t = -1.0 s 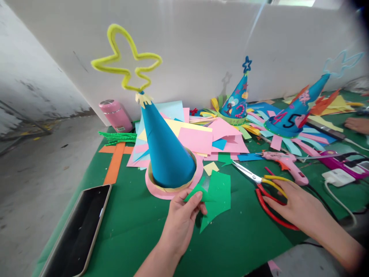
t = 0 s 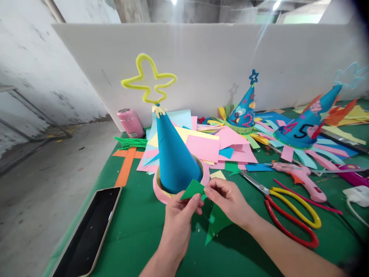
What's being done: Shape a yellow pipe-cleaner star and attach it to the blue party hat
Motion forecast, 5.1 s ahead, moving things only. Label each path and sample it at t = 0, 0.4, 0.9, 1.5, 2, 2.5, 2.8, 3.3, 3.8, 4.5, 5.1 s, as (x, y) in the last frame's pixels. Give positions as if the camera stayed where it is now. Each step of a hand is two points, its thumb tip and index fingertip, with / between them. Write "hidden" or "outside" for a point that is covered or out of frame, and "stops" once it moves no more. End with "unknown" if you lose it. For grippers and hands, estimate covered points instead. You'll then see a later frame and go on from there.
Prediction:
small green paper piece: (194, 190) (197, 187) (196, 190) (203, 194) (207, 194) (209, 208) (214, 206) (219, 195) (210, 206) (207, 202) (206, 200)
left hand: (201, 196)/(202, 195) (191, 190)/(197, 199) (200, 194)/(203, 205) (204, 197)/(212, 212) (208, 200)/(207, 208) (210, 222)/(213, 225) (206, 222)/(205, 225) (206, 205)/(206, 208) (213, 212)/(207, 221) (207, 208)/(206, 217) (207, 205)/(202, 216)
right hand: (205, 190)/(209, 199) (209, 190)/(216, 202) (209, 196)/(216, 208) (210, 194)/(214, 202) (210, 201)/(214, 210) (214, 216)/(223, 216) (219, 211)/(232, 207) (223, 198)/(237, 200) (217, 216)/(227, 217) (220, 209)/(228, 212) (220, 204)/(226, 209)

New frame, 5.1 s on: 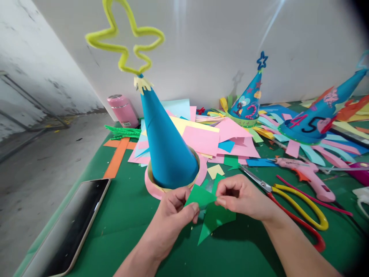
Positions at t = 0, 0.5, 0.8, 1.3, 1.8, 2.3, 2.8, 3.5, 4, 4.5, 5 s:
small green paper piece: (200, 197) (199, 187) (198, 191) (195, 188) (194, 196) (196, 192) (203, 181) (191, 187) (201, 193) (203, 193) (198, 191)
left hand: (200, 203)/(194, 215) (198, 193)/(195, 209) (200, 197)/(195, 213) (196, 193)/(193, 206) (202, 198)/(200, 208) (201, 199)/(200, 208) (196, 192)/(193, 205) (196, 192)/(198, 194) (204, 197)/(206, 200) (204, 197)/(205, 202) (190, 188)/(206, 188)
right hand: (217, 201)/(223, 207) (207, 192)/(207, 192) (209, 185)/(215, 194) (215, 177)/(213, 186) (213, 186)/(213, 197) (207, 190)/(211, 199) (215, 178)/(219, 188) (206, 194)/(201, 195) (212, 185)/(209, 201) (209, 182)/(213, 202) (209, 193)/(197, 189)

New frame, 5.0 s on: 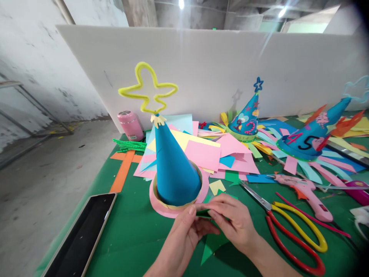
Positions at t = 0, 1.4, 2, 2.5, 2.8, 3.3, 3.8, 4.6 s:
small green paper piece: (203, 211) (202, 214) (207, 206) (209, 206) (206, 202) (208, 201) (204, 209) (203, 206)
left hand: (196, 207)/(210, 208) (201, 208)/(205, 209) (201, 201)/(208, 206) (200, 201)/(207, 207) (204, 203)/(209, 208) (202, 204)/(207, 208) (199, 207)/(204, 203) (199, 202)/(200, 207)
right hand: (213, 213)/(202, 209) (212, 211)/(205, 209) (222, 192)/(216, 188) (213, 214)/(211, 201) (213, 205)/(212, 199) (216, 208)/(217, 209) (218, 211)/(212, 210) (216, 215)/(209, 209)

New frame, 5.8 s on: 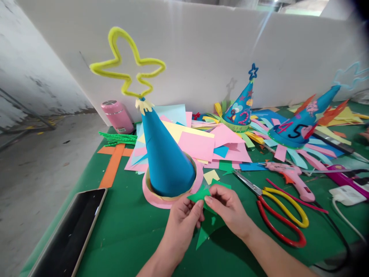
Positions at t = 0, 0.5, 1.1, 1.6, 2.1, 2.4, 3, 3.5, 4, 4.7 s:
small green paper piece: (200, 196) (204, 194) (202, 195) (203, 196) (204, 201) (204, 204) (202, 207) (203, 206) (200, 195) (202, 203)
left hand: (206, 201)/(204, 211) (199, 197)/(208, 210) (202, 199)/(205, 210) (208, 202)/(207, 219) (206, 201)/(208, 214) (203, 200)/(206, 213) (199, 199)/(202, 210) (207, 205)/(207, 213) (200, 199)/(203, 198) (205, 207)/(203, 213)
right hand: (206, 198)/(215, 206) (206, 197)/(209, 205) (209, 194)/(212, 201) (208, 198)/(209, 200) (210, 199)/(201, 191) (211, 201)/(201, 196) (214, 205)/(201, 204) (216, 205)/(202, 205) (210, 200)/(206, 188) (208, 208)/(207, 209)

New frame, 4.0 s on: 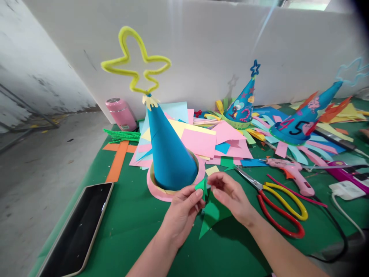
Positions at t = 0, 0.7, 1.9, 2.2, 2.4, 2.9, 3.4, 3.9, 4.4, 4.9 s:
small green paper piece: (202, 188) (205, 195) (207, 200) (208, 199) (207, 200) (207, 200) (205, 201) (206, 203) (202, 196) (206, 196)
left hand: (203, 191)/(205, 190) (207, 199)/(206, 204) (212, 206)/(213, 199) (211, 206)/(215, 202) (212, 207)/(214, 202) (212, 206)/(214, 203) (213, 206)/(213, 204) (213, 208)/(213, 203) (211, 197)/(212, 202) (205, 193)/(216, 198)
right hand: (212, 192)/(208, 181) (210, 200)/(209, 201) (215, 199)/(213, 198) (215, 199)/(213, 198) (215, 198)/(214, 198) (215, 199)/(215, 201) (214, 201)/(214, 203) (216, 203)/(215, 201) (211, 192)/(216, 201) (213, 192)/(217, 201)

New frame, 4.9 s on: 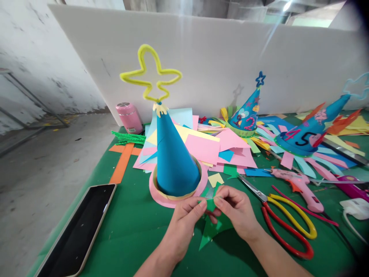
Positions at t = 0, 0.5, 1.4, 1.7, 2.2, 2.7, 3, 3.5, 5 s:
left hand: (208, 200)/(220, 207) (218, 210)/(216, 220) (215, 206)/(216, 217) (212, 208)/(210, 221) (204, 198)/(211, 219) (211, 204)/(209, 215) (211, 207)/(208, 215) (218, 213)/(210, 231) (197, 193)/(207, 211)
right hand: (216, 200)/(220, 210) (219, 202)/(222, 210) (217, 202)/(219, 216) (217, 204)/(222, 218) (217, 201)/(224, 215) (218, 204)/(216, 209) (217, 203)/(223, 215) (213, 204)/(219, 212) (218, 204)/(227, 216)

